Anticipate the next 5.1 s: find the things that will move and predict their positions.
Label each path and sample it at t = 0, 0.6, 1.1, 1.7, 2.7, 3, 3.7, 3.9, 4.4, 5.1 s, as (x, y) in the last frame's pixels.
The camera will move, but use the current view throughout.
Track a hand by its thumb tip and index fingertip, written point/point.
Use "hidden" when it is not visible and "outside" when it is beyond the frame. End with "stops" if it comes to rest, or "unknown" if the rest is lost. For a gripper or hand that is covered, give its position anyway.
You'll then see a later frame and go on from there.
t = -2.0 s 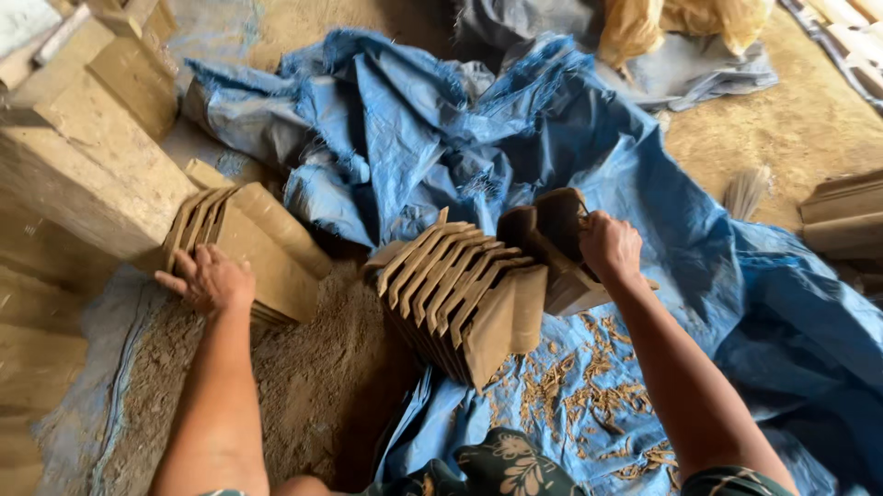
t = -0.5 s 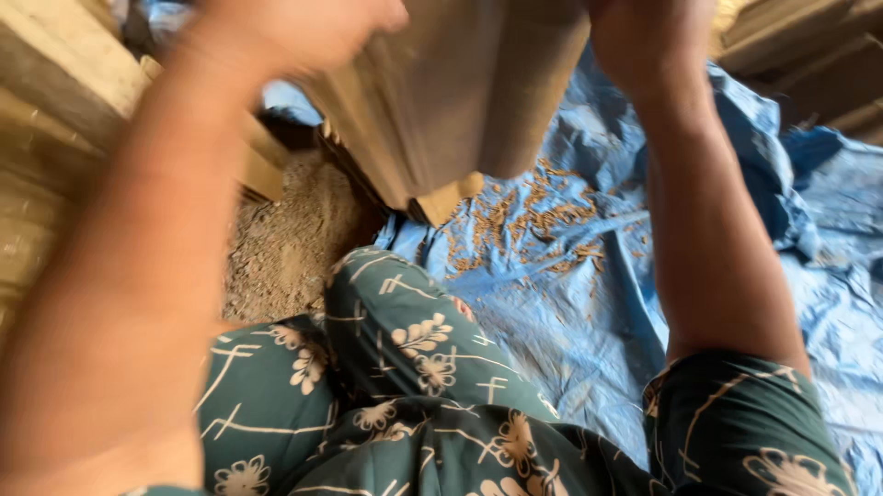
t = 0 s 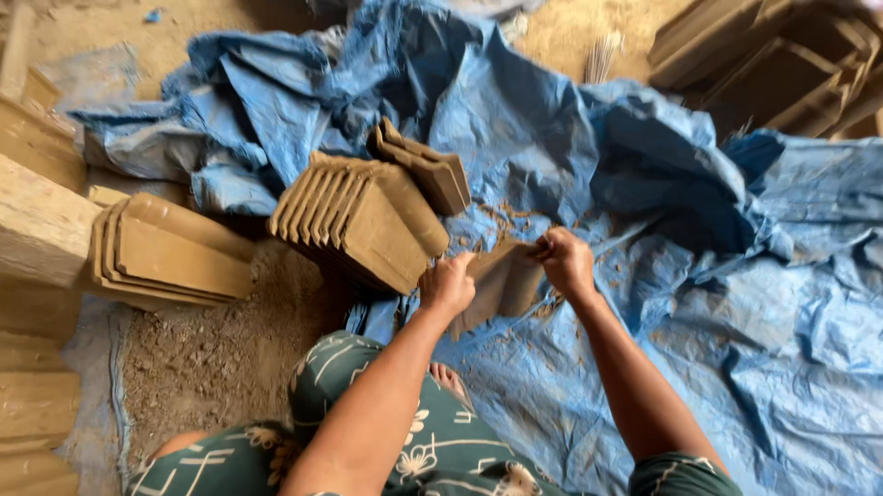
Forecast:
brown clay roof tile: (499, 282) (530, 255) (529, 277) (525, 275) (517, 280) (504, 284) (498, 292) (496, 299) (494, 281) (479, 283)
small knife with pink handle: (538, 248) (503, 257) (533, 249) (582, 227) (583, 257) (594, 308) (547, 289) (545, 299) (546, 283) (549, 299)
left hand: (467, 277)/(475, 256) (501, 270)/(498, 240) (513, 279)/(509, 248) (507, 282)/(503, 247) (480, 291)/(492, 257) (491, 279)/(491, 267) (484, 282)/(502, 272) (486, 286)/(500, 277) (459, 272)/(484, 270) (436, 264)/(463, 260)
right hand: (541, 247)/(542, 248) (519, 273)/(519, 271) (551, 265)/(552, 265) (580, 232)/(586, 246) (591, 286)/(592, 282) (586, 314)/(589, 318) (558, 315)/(555, 309) (548, 320)/(548, 317) stops

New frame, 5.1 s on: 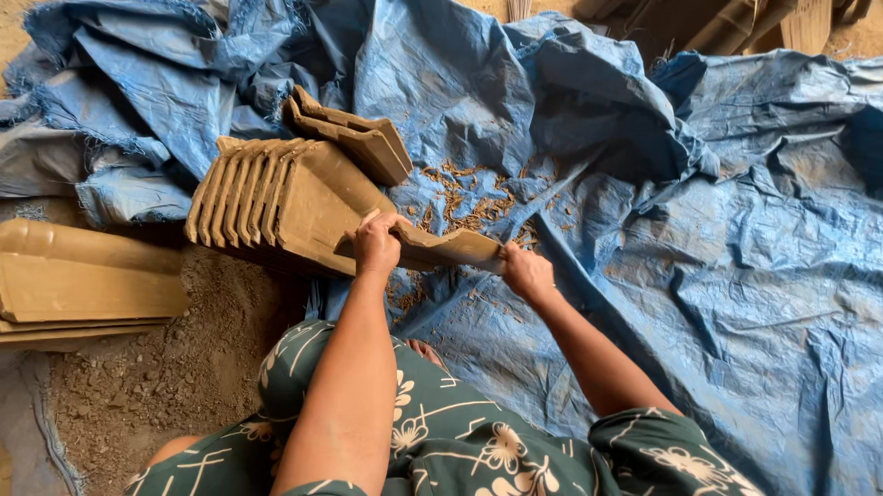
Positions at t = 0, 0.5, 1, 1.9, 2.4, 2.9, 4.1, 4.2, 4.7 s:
brown clay roof tile: (430, 249) (437, 253) (440, 272) (479, 263) (478, 267) (476, 258) (449, 262) (438, 252) (470, 258)
small knife with pink handle: (502, 252) (539, 263) (475, 316) (499, 244) (544, 238) (540, 236) (554, 248) (561, 213) (446, 238)
left hand: (382, 238)/(409, 229) (393, 239)/(422, 230) (412, 226)/(403, 243) (451, 268)/(465, 254) (443, 265)/(450, 259) (437, 268)/(443, 260) (391, 226)/(388, 233) (350, 215)/(352, 228) (452, 272)/(449, 247)
right hand: (507, 267)/(509, 264) (529, 275)/(539, 281) (473, 320)/(483, 314) (512, 251)/(509, 257) (550, 248)/(551, 246) (545, 250)/(549, 254) (521, 259)/(536, 249) (521, 240)/(538, 230) (457, 247)/(459, 239)

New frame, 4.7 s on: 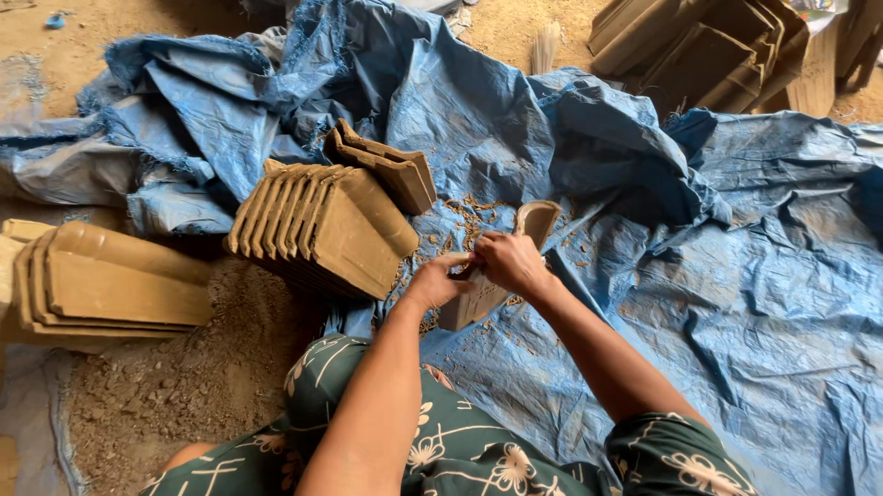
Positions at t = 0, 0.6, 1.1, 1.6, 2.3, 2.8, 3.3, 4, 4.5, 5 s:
brown clay roof tile: (494, 276) (502, 268) (512, 264) (524, 253) (520, 258) (503, 259) (607, 187) (473, 131) (398, 142) (391, 139)
small knife with pink handle: (473, 255) (497, 255) (548, 213) (571, 206) (548, 214) (489, 348) (484, 260) (475, 86) (374, 118) (398, 155)
left hand: (477, 287)/(474, 264) (490, 267)/(484, 269) (497, 272)/(491, 275) (512, 275)/(500, 277) (509, 274)/(502, 277) (498, 263)/(494, 259) (457, 204)/(455, 193) (114, 295)/(72, 272) (116, 286)/(96, 275) (89, 282)/(50, 283)
right hand: (483, 264)/(485, 256) (511, 266)/(517, 269) (556, 228)/(557, 229) (567, 230)/(572, 233) (567, 227)/(567, 226) (497, 317)/(491, 327) (708, 197)/(722, 190) (479, 109)/(486, 103) (379, 126)/(388, 125) (380, 132)/(386, 137)

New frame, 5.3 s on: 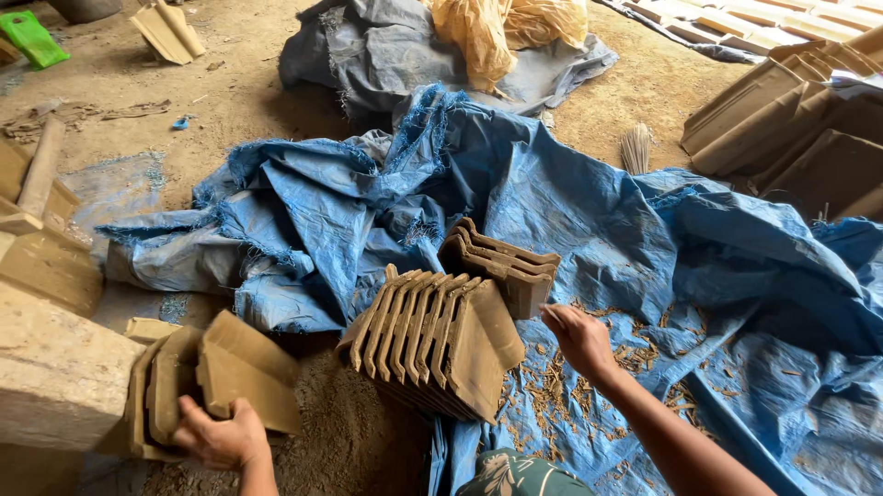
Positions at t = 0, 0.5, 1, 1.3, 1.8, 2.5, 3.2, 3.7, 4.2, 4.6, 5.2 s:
brown clay roof tile: (251, 375) (264, 464) (437, 458) (569, 405) (629, 409) (663, 398) (669, 398) (676, 400) (681, 399) (679, 394) (670, 401)
small knife with pink handle: (546, 310) (539, 393) (553, 398) (646, 360) (700, 367) (710, 373) (713, 375) (715, 364) (741, 363) (683, 383) (754, 364)
left hand: (231, 408)/(190, 407) (235, 423)/(217, 412) (423, 459)/(418, 419) (538, 416)/(537, 387) (627, 424)/(611, 394) (654, 413)/(649, 390) (659, 417)/(654, 394) (666, 417)/(661, 397) (693, 414)/(667, 377) (685, 416)/(664, 380) (667, 417)/(654, 382)
right hand: (544, 317)/(542, 312) (540, 393)/(546, 392) (532, 427)/(555, 413) (638, 385)/(664, 379) (684, 378)/(695, 371) (722, 403)/(723, 404) (735, 398)/(738, 404) (749, 393)/(745, 399) (749, 366)/(731, 376) (693, 391)/(676, 407) (760, 393)/(755, 396)

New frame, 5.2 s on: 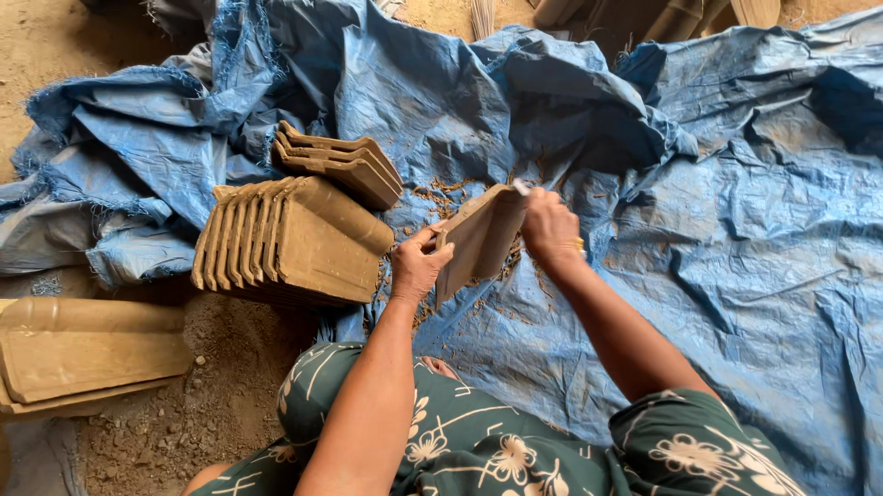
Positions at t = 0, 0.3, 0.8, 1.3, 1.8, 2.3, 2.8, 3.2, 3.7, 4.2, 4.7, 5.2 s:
brown clay roof tile: (479, 238) (471, 244) (498, 237) (457, 257) (471, 246) (475, 255) (442, 259) (429, 261) (426, 258) (424, 260) (429, 267) (430, 253)
small knife with pink handle: (523, 189) (519, 205) (547, 210) (543, 258) (534, 243) (525, 235) (499, 253) (490, 255) (497, 264) (480, 266) (530, 288) (470, 261)
left hand: (451, 248)/(443, 223) (431, 247)/(432, 225) (457, 250)/(468, 216) (428, 260)/(426, 240) (448, 258)/(451, 240) (447, 249)/(461, 243) (400, 248)/(424, 240) (389, 247)/(416, 237) (372, 250)/(398, 239) (370, 249)/(395, 238) (370, 252)/(397, 241) (390, 247)/(382, 210)
right hand: (528, 211)/(527, 215) (532, 222)/(529, 223) (555, 241)/(554, 235) (542, 263)/(549, 269) (533, 247)/(543, 253) (536, 249)/(536, 250) (505, 260)/(504, 262) (501, 257)/(503, 260) (498, 271)/(498, 273) (489, 270)/(489, 272) (523, 294)/(525, 295) (462, 291)/(465, 263)

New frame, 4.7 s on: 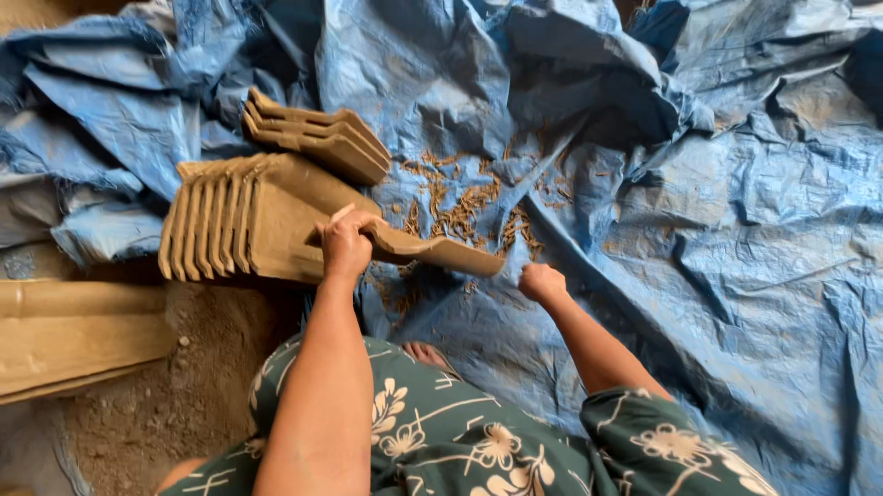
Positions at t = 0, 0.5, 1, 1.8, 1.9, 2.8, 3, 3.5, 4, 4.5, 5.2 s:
brown clay roof tile: (417, 251) (417, 238) (433, 268) (458, 239) (459, 240) (454, 240) (471, 236) (455, 244) (451, 235) (423, 248) (457, 230)
small knife with pink handle: (526, 269) (460, 248) (457, 333) (468, 216) (487, 214) (482, 230) (410, 253) (516, 218) (533, 211) (518, 203) (427, 212)
left hand: (353, 234)/(382, 223) (374, 229)/(365, 188) (412, 241)/(399, 237) (423, 253)/(435, 237) (416, 253)/(431, 240) (417, 259)/(431, 246) (421, 254)/(430, 246) (406, 261)/(417, 249) (399, 253)/(406, 238) (349, 225)/(345, 248) (441, 242)/(436, 218)
right hand: (518, 276)/(520, 276) (451, 281)/(455, 250) (453, 335)/(455, 326) (481, 236)/(476, 233) (499, 233)/(491, 230) (486, 225)/(477, 241) (416, 244)/(416, 269) (526, 228)/(526, 227) (528, 217)/(533, 217) (495, 216)/(504, 210) (447, 216)/(447, 214)

